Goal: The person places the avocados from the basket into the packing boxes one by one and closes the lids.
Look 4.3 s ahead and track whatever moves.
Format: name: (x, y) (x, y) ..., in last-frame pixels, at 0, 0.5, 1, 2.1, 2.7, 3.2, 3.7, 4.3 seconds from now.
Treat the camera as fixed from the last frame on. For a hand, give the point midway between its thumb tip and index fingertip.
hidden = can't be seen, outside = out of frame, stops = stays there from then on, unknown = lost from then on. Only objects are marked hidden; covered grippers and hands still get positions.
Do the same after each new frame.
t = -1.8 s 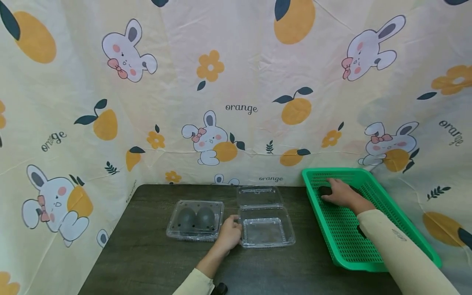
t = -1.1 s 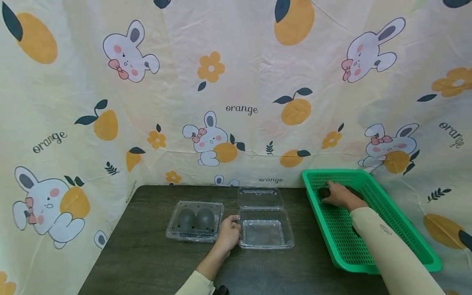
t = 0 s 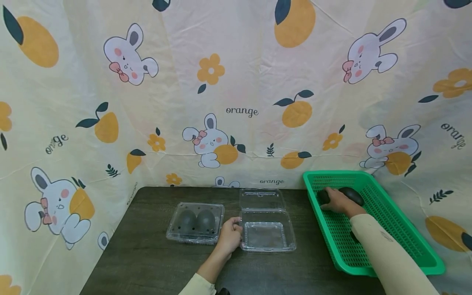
dark green avocado: (323, 197) (326, 191) (327, 185) (285, 200) (261, 219) (256, 228) (255, 230) (253, 231)
right hand: (323, 198) (323, 192) (323, 183) (280, 198) (258, 217) (253, 225) stops

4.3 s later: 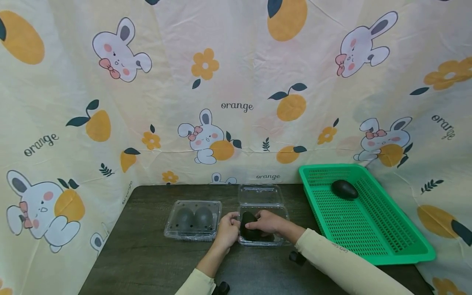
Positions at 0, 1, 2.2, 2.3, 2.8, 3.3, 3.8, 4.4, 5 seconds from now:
right hand: (250, 224) (269, 203) (322, 178) (326, 178) (340, 182) (342, 185) (343, 186) (347, 184) (345, 177)

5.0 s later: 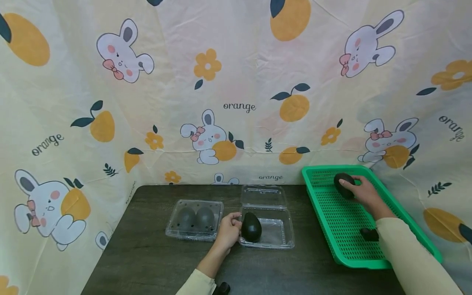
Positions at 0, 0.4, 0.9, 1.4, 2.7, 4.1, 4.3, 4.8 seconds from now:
dark green avocado: (344, 185) (337, 182) (321, 183) (299, 194) (269, 224) stops
right hand: (349, 178) (341, 174) (323, 176) (299, 190) (267, 221) (279, 192) (277, 190) (280, 194)

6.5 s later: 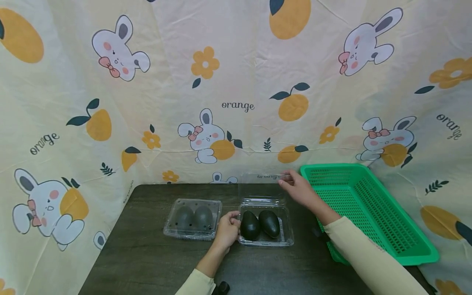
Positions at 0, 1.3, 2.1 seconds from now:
left hand: (239, 219) (239, 224) (240, 231)
right hand: (280, 178) (290, 224) (290, 232)

